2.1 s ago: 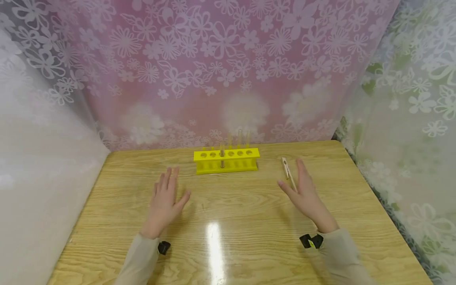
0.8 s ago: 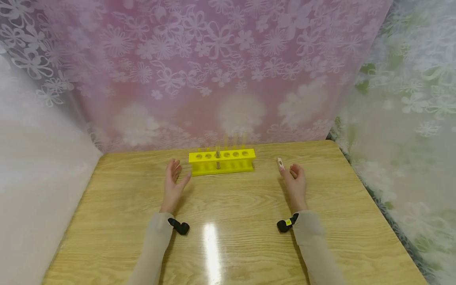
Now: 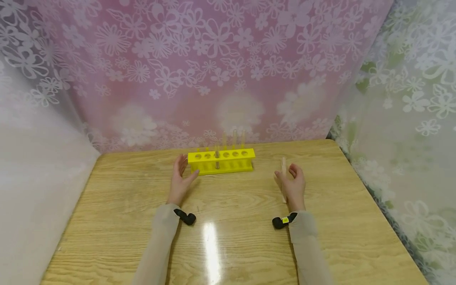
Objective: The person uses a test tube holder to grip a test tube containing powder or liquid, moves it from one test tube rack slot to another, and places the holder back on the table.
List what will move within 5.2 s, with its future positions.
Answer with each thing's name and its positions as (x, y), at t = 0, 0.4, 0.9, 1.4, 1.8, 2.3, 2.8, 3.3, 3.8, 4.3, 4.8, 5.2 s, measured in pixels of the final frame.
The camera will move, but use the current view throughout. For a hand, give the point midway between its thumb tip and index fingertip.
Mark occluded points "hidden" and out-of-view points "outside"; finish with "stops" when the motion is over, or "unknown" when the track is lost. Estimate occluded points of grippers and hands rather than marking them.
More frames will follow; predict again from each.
wooden test tube holder: (284, 172) (284, 172) (283, 172) (283, 170) (281, 174) (282, 170) (288, 168) (282, 159) (268, 154) (257, 151) (248, 147) (244, 145)
left hand: (195, 161) (199, 162) (200, 161) (200, 161) (198, 159) (201, 157) (203, 159) (205, 163) stops
right hand: (288, 167) (285, 171) (286, 171) (288, 170) (286, 171) (287, 172) (291, 169) (282, 164) (269, 159) (259, 156) (250, 153) (247, 152)

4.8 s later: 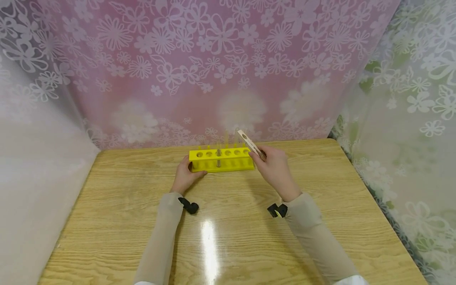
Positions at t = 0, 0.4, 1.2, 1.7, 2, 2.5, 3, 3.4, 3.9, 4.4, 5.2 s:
wooden test tube holder: (253, 146) (248, 144) (241, 141) (239, 142) (236, 142) (233, 142) (231, 144) (231, 144) (231, 146) (230, 148) (230, 152)
right hand: (254, 152) (250, 151) (247, 151) (246, 153) (243, 151) (240, 149) (240, 153) (241, 153) (242, 155) (241, 156) (239, 160)

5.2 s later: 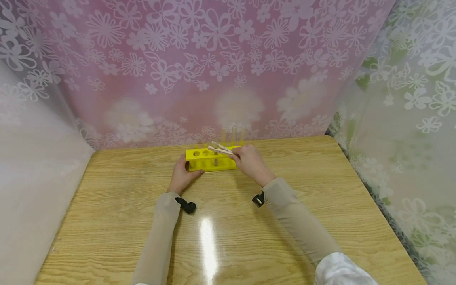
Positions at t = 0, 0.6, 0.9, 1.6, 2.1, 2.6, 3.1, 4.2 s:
wooden test tube holder: (227, 151) (226, 152) (226, 152) (226, 152) (226, 152) (226, 151) (226, 147) (227, 142)
glass test tube with dark contents: (216, 154) (216, 154) (216, 154) (216, 154) (216, 153) (215, 152) (216, 150) (216, 144)
right hand: (236, 159) (236, 160) (237, 161) (236, 161) (236, 160) (236, 159) (237, 157) (235, 149)

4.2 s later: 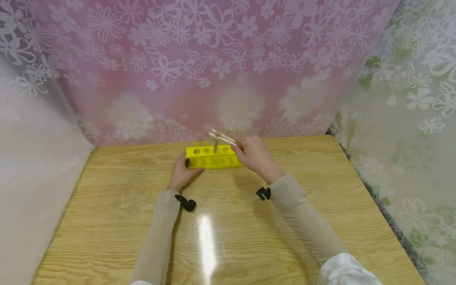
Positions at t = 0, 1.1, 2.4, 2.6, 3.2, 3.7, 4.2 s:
wooden test tube holder: (229, 140) (240, 135) (238, 143) (238, 145) (237, 148) stops
glass test tube with dark contents: (217, 142) (227, 138) (227, 144) (227, 146) (225, 149) stops
right hand: (236, 147) (247, 141) (250, 152) (248, 154) (246, 157) stops

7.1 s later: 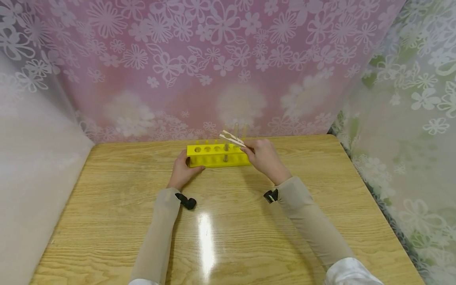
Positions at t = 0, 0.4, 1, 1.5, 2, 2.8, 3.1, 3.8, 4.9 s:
wooden test tube holder: (238, 141) (238, 140) (240, 138) (243, 136) (245, 137) (256, 132) (262, 130) (277, 131) (284, 143)
right hand: (248, 151) (249, 151) (247, 147) (249, 143) (251, 146) (260, 141) (266, 138) (279, 137) (285, 148)

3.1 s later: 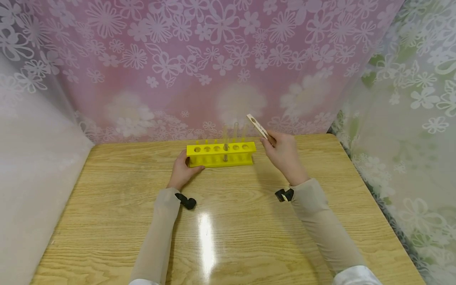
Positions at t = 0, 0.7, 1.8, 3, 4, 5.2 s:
wooden test tube holder: (261, 130) (277, 131) (283, 142) (280, 157) stops
right hand: (265, 138) (279, 136) (284, 148) (282, 161) stops

